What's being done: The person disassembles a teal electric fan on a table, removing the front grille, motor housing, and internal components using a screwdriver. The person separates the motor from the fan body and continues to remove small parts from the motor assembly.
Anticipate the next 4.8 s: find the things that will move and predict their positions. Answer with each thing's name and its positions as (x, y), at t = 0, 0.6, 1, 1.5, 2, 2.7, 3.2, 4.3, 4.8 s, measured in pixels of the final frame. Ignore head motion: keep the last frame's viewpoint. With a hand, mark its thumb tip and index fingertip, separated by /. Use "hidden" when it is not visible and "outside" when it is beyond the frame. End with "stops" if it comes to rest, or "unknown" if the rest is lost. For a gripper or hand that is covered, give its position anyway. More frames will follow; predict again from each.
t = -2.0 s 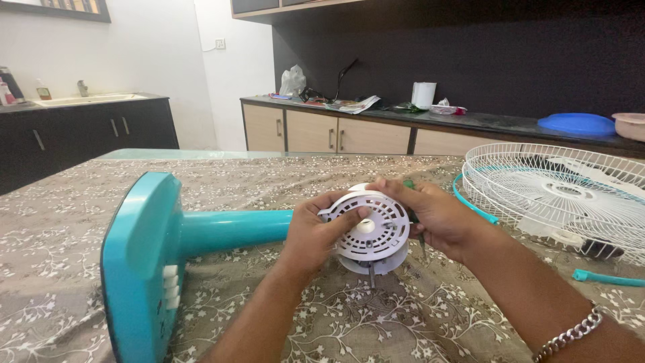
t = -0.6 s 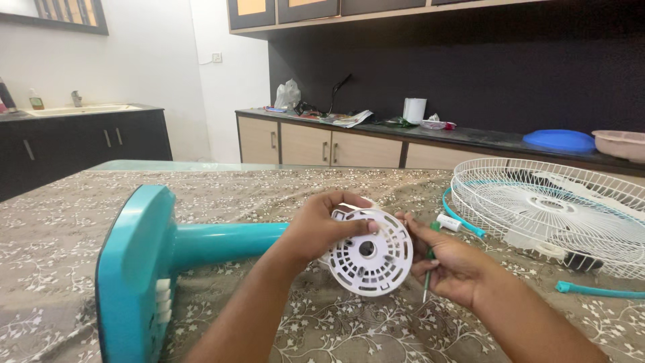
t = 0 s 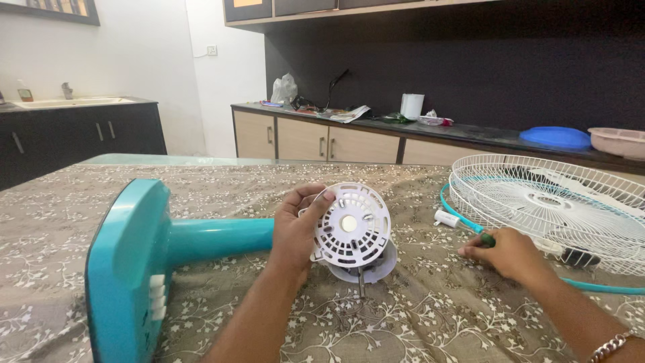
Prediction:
teal fan body with motor: (190, 245) (190, 245) (190, 245) (190, 245) (190, 245) (190, 245) (190, 245) (192, 237) (180, 227)
round white perforated motor cover: (351, 225) (373, 210) (405, 220) (452, 211) (539, 202) (566, 226) (582, 232) stops
white cylindrical motor housing: (369, 266) (369, 266) (369, 266) (369, 266) (369, 266) (369, 266) (369, 266) (373, 228) (378, 238)
green-handled screwdriver: (488, 242) (454, 255) (455, 264) (499, 252) (585, 250) (605, 217) (525, 211) (516, 318) (500, 322)
left hand: (329, 197)/(325, 193) (338, 188)/(340, 178) (383, 222)/(383, 205) (355, 235)/(350, 207) (343, 246)/(335, 216) (345, 283)/(338, 215) (315, 240)/(295, 225) (291, 215)/(296, 217) (299, 214)/(305, 215)
right hand: (461, 254)/(472, 253) (425, 229)/(409, 242) (435, 222)/(412, 247) (470, 219)/(467, 233) (577, 215)/(563, 223) (563, 228)/(574, 221) (494, 215)/(492, 224) (475, 294)/(475, 267) (400, 261)/(417, 216)

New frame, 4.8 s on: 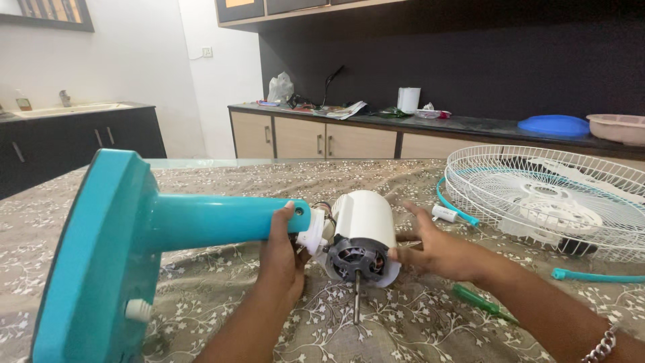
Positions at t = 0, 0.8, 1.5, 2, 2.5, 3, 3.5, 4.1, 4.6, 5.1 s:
teal fan body with motor: (166, 227) (172, 203) (169, 213) (173, 211) (167, 207) (154, 207) (155, 211) (164, 200) (150, 205) (160, 202)
white cylindrical motor housing: (362, 228) (339, 229) (336, 228) (338, 225) (337, 216) (334, 208) (338, 206) (335, 209) (339, 233) (336, 257)
left hand: (289, 209)/(295, 209) (261, 194)/(279, 213) (370, 266)/(341, 254) (359, 259)/(330, 242) (350, 240)/(329, 237) (336, 218)/(316, 211) (282, 178)/(283, 210) (216, 176)/(249, 174) (209, 180)/(234, 187) (216, 184)/(243, 185)
right hand: (389, 250)/(408, 205) (381, 273)/(388, 250) (368, 252)/(370, 250) (371, 249)/(373, 246) (370, 237)/(367, 238) (370, 219)/(375, 204) (382, 205)/(362, 199) (379, 211)/(372, 185) (381, 267)/(368, 169) (383, 292)/(340, 209)

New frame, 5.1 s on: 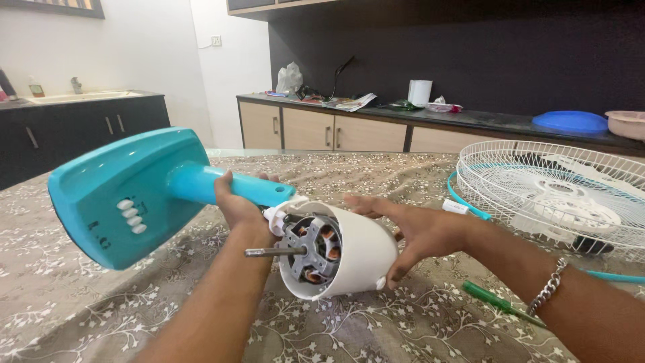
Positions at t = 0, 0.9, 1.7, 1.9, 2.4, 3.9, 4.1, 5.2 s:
teal fan body with motor: (169, 190) (164, 173) (154, 185) (147, 172) (144, 186) (142, 199) (145, 201) (141, 195)
white cylindrical motor housing: (345, 250) (344, 256) (341, 248) (340, 252) (338, 246) (353, 210) (356, 216) (455, 201)
left hand: (226, 173)/(252, 175) (227, 164)/(246, 166) (209, 172)/(224, 171) (215, 167)/(233, 166) (206, 173)/(230, 177) (192, 167)/(218, 163) (195, 169)/(222, 163) (197, 167)/(233, 165)
right hand: (392, 287)/(351, 202) (381, 292)/(343, 209) (374, 282)/(345, 206) (374, 275)/(339, 214) (369, 275)/(345, 203) (398, 230)/(365, 205) (388, 252)/(384, 172) (475, 232)/(478, 165)

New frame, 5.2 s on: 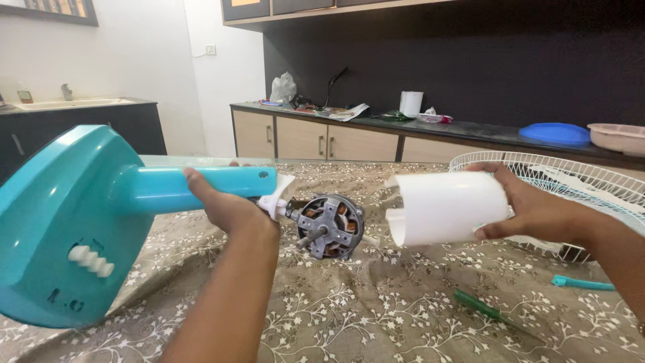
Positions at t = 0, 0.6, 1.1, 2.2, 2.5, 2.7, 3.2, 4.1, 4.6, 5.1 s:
teal fan body with motor: (131, 202) (176, 196) (175, 221) (180, 222) (181, 222) (180, 226) (180, 226) (185, 221) (176, 224) (186, 227)
white cylindrical motor housing: (448, 208) (488, 182) (511, 171) (604, 184) (629, 187) (630, 185) outside stops
green-handled screwdriver: (491, 312) (491, 312) (491, 312) (491, 312) (491, 312) (491, 312) (513, 316) (434, 221) (405, 187) (410, 213)
left hand: (189, 173)/(226, 171) (234, 175)/(253, 173) (236, 196)/(241, 206) (277, 204)/(279, 210) (277, 206)/(278, 211) (285, 216)/(283, 223) (326, 258)/(326, 236) (346, 237)/(351, 233) (354, 196)/(358, 187) (300, 252)/(294, 175)
right hand: (468, 238)/(470, 171) (514, 222)/(518, 152) (533, 198)/(549, 147) unknown

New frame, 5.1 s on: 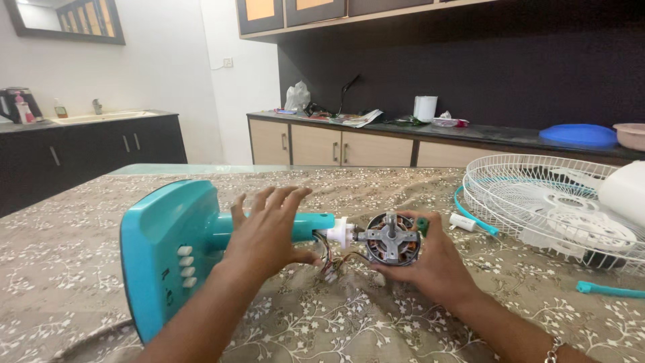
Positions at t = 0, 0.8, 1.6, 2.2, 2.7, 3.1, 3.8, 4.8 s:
teal fan body with motor: (214, 238) (208, 233) (220, 215) (222, 214) (224, 213) (229, 214) (209, 207) (191, 210)
green-handled screwdriver: (421, 226) (416, 233) (420, 245) (431, 252) (466, 262) (487, 273) stops
left hand: (318, 261)/(312, 189) (268, 265)/(289, 227) (270, 234)/(295, 202) (327, 233)/(317, 256) (351, 236)/(312, 274) (420, 265)/(386, 215) (416, 257)/(375, 211) (396, 288)/(373, 225)
right hand: (373, 271)/(406, 211) (369, 273)/(402, 219) (388, 284)/(398, 239) (416, 250)/(420, 253) (449, 263)/(458, 253) (407, 281)/(424, 273) (420, 253)/(420, 250) (405, 265)/(402, 266)

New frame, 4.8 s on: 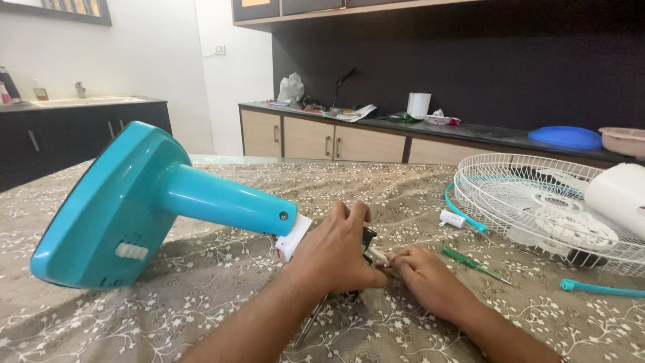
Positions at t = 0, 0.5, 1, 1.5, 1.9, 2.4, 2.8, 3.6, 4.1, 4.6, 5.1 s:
left hand: (381, 282)/(360, 218) (376, 282)/(359, 220) (381, 283)/(359, 223) (379, 282)/(360, 222) (376, 283)/(361, 225) (376, 285)/(359, 224) (376, 282)/(363, 228) stops
right hand: (392, 260)/(388, 260) (390, 255)/(395, 241) (388, 256)/(389, 242) (387, 260)/(391, 243) (383, 264)/(390, 243) (379, 265)/(382, 249) (383, 263)/(376, 250) (380, 266)/(386, 262) stops

